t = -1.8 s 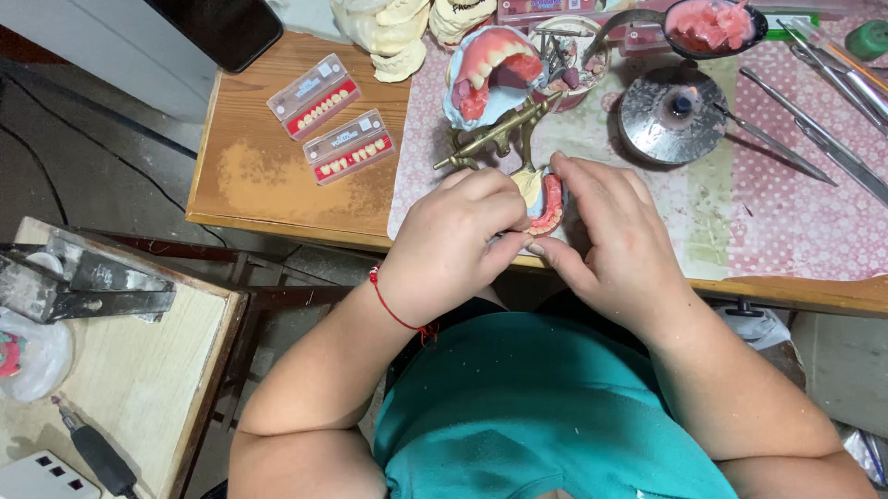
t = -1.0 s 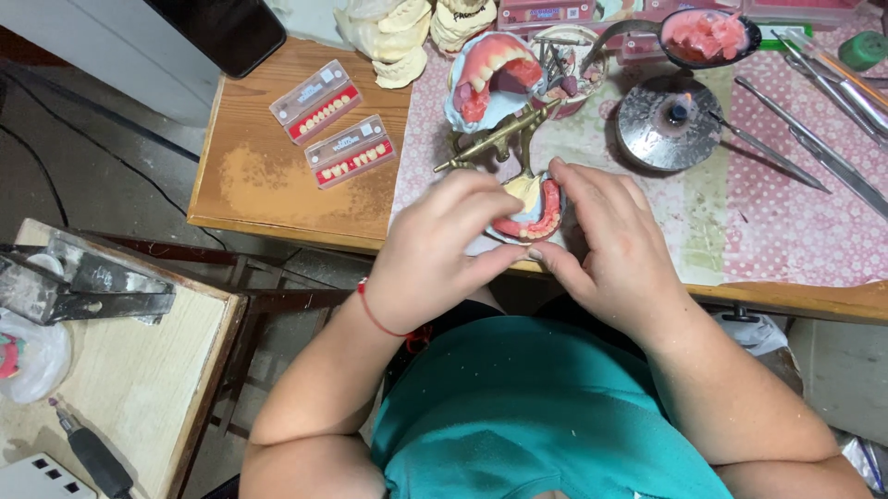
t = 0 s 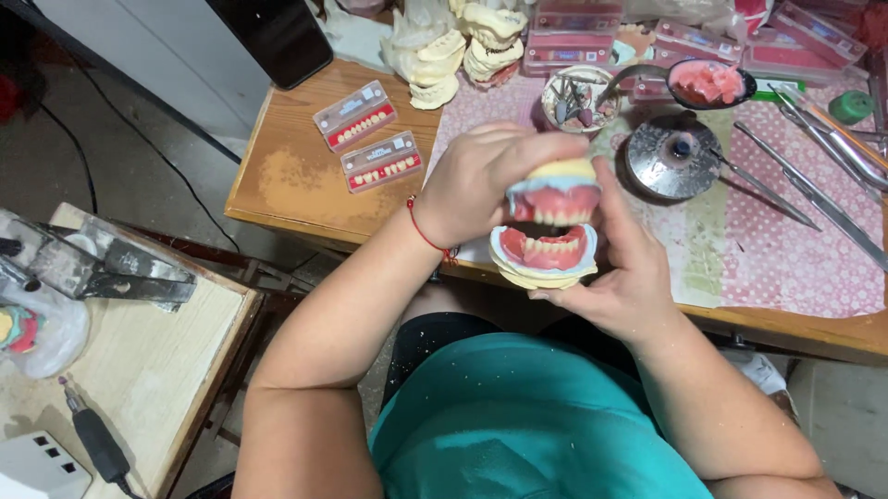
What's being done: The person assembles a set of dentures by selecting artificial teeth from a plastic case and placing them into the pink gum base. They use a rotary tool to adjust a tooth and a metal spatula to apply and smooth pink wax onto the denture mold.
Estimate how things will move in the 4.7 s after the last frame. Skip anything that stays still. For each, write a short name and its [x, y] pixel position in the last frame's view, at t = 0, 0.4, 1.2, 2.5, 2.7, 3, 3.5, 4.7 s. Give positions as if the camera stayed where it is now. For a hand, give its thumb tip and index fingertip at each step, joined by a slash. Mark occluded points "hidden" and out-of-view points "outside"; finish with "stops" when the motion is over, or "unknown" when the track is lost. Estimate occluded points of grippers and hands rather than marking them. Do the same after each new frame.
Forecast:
denture models on a brass articulator: [549, 226] [558, 234] [567, 229] [569, 229] [568, 230] [568, 228] [555, 215] [539, 199]
left hand: [559, 190]/[575, 145] [571, 202]/[586, 167] [544, 253]/[564, 159] [547, 244]/[577, 159] [545, 244]/[575, 158] [540, 239]/[571, 156] [548, 282]/[553, 151] [509, 246]/[532, 136]
right hand: [537, 289]/[608, 164] [547, 297]/[602, 176] [557, 294]/[611, 196] [558, 285]/[610, 197] [558, 287]/[608, 198] [562, 289]/[610, 198] [551, 263]/[587, 178] [620, 249]/[642, 212]

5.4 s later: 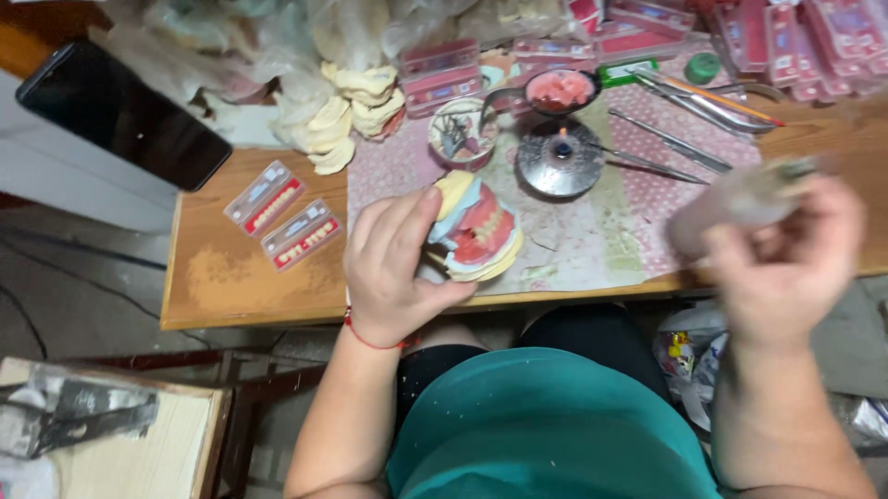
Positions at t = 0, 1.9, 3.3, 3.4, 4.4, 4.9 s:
denture models on a brass articulator: [472, 229] [452, 227] [458, 220] stops
clear plastic case of artificial teeth: [264, 198] [264, 198] [230, 211] [193, 232] [238, 276] [255, 258]
clear plastic case of artificial teeth: [301, 234] [301, 234] [284, 234] [282, 226] [288, 208] [288, 208]
left hand: [482, 284]/[434, 198] [428, 280]/[413, 185] [231, 264]/[227, 225] [204, 288]/[194, 249] [230, 286]/[231, 269] [261, 270]/[257, 278]

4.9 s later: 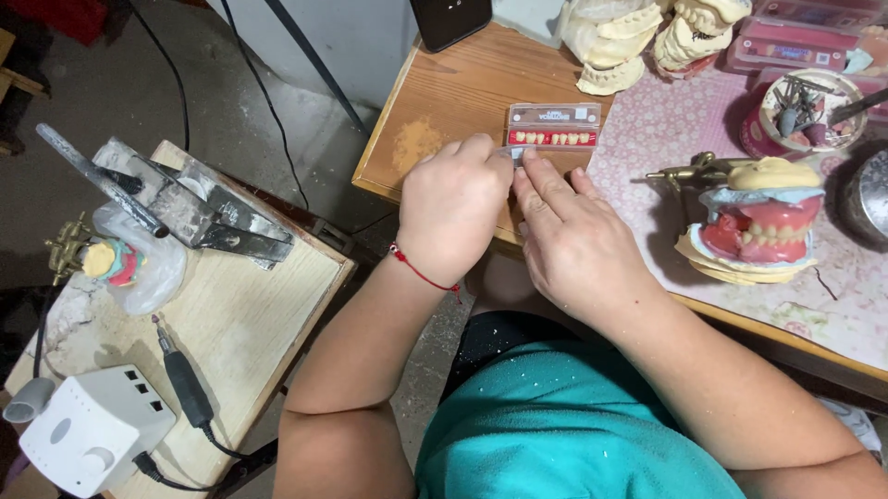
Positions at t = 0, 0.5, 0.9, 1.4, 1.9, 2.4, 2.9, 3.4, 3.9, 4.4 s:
clear plastic case of artificial teeth: [505, 161] [514, 157] [507, 161] [504, 162] [485, 133] [479, 146] stops
black rotary tool handpiece: [185, 381] [185, 381] [185, 381] [185, 381] [185, 381] [185, 381] [185, 381] [166, 373] [242, 433] [415, 341]
small artificial tooth: hidden hidden hidden hidden [472, 150] [495, 297] [431, 372] hidden hidden hidden
left hand: [498, 176]/[490, 182] [500, 168]/[491, 172] [496, 188]/[506, 178] [502, 186]/[500, 181] [483, 158]/[479, 149] [494, 304]/[482, 304] [423, 392]/[419, 379] [209, 385]/[218, 379] [275, 452]/[271, 452] [188, 410]/[186, 410]
right hand: [522, 228]/[517, 175] [525, 227]/[520, 171] [527, 229]/[521, 171] [527, 234]/[519, 171] [526, 236]/[520, 167] [505, 288]/[499, 289] [437, 357]/[444, 371] [422, 388]/[384, 365] [317, 424]/[315, 397] [389, 314]/[385, 328]

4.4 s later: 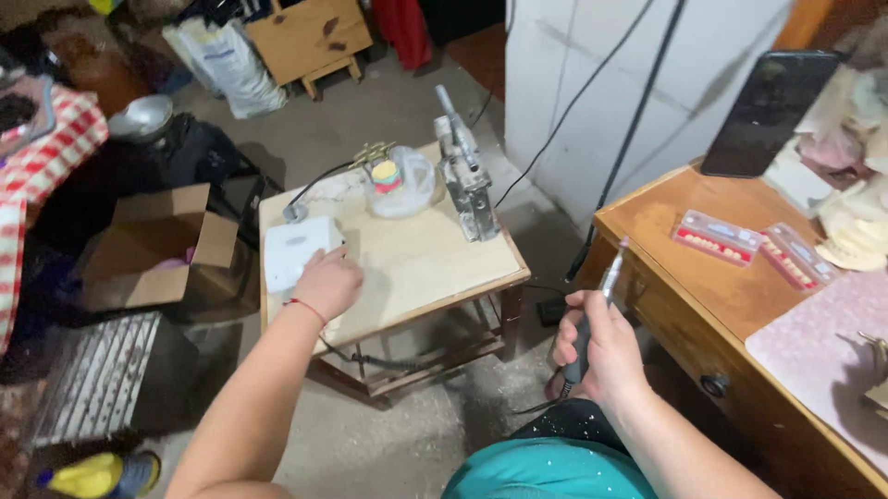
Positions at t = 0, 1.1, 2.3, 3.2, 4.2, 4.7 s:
black rotary tool handpiece: [588, 322] [570, 366] [584, 347] [582, 361] [586, 357] [589, 358]
left hand: [361, 283]/[358, 283] [533, 346]/[535, 344] [553, 341]/[553, 333] [564, 346]/[562, 339] stops
right hand: [586, 291]/[572, 300] [536, 346]/[534, 347] [563, 348]/[564, 342] [554, 364]/[573, 369] [562, 358]/[586, 362] [560, 359]/[587, 364]

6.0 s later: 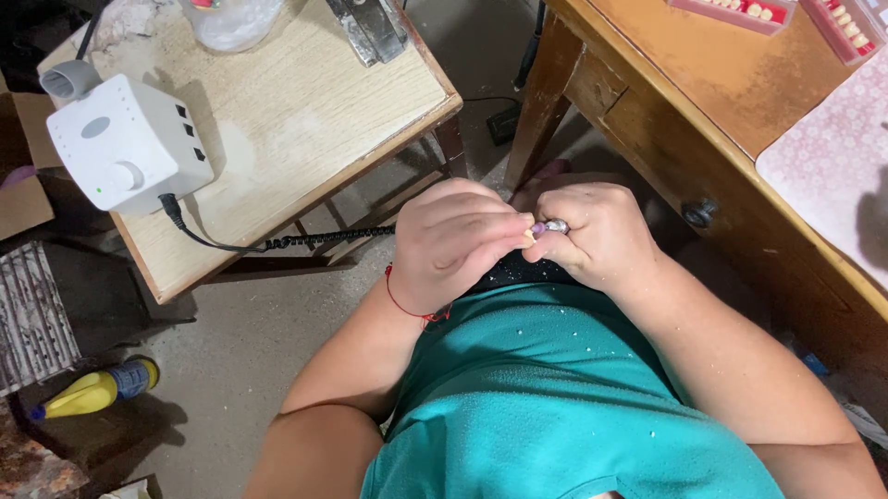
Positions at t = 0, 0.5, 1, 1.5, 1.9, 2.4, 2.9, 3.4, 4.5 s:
black rotary tool handpiece: [556, 226] [555, 226] [558, 225] [557, 225] [562, 225] [576, 214] [551, 214] [539, 195] [302, 142]
left hand: [525, 235]/[534, 227] [522, 228]/[528, 228] [524, 223]/[526, 228] [527, 230]/[535, 227] [525, 225]/[534, 222] [524, 218]/[522, 209] [500, 239]/[500, 225] [218, 181]/[213, 172] [349, 180]/[347, 171]
right hand: [524, 249]/[556, 236] [522, 246]/[556, 232] [522, 238]/[557, 230] [521, 236]/[551, 236] [525, 229]/[548, 234] [525, 226]/[526, 229] [518, 225]/[522, 219] [513, 207]/[514, 175] [528, 180]/[516, 156]

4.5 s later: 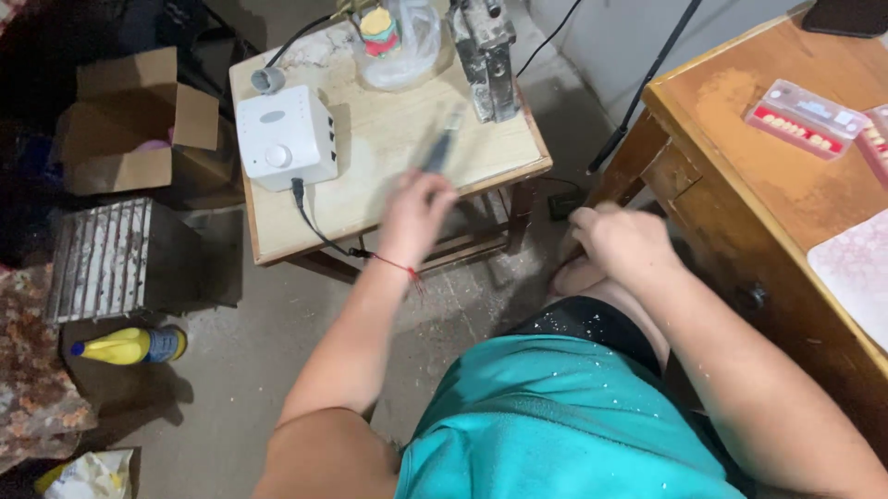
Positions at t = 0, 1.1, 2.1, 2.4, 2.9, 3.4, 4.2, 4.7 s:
black rotary tool handpiece: [437, 157] [462, 149] [462, 149] [462, 149] hidden hidden hidden hidden
left hand: [454, 197]/[454, 190] [678, 206]/[673, 201] outside outside outside outside outside outside
right hand: [597, 233]/[592, 212] [863, 410]/[850, 383] outside outside outside outside outside outside

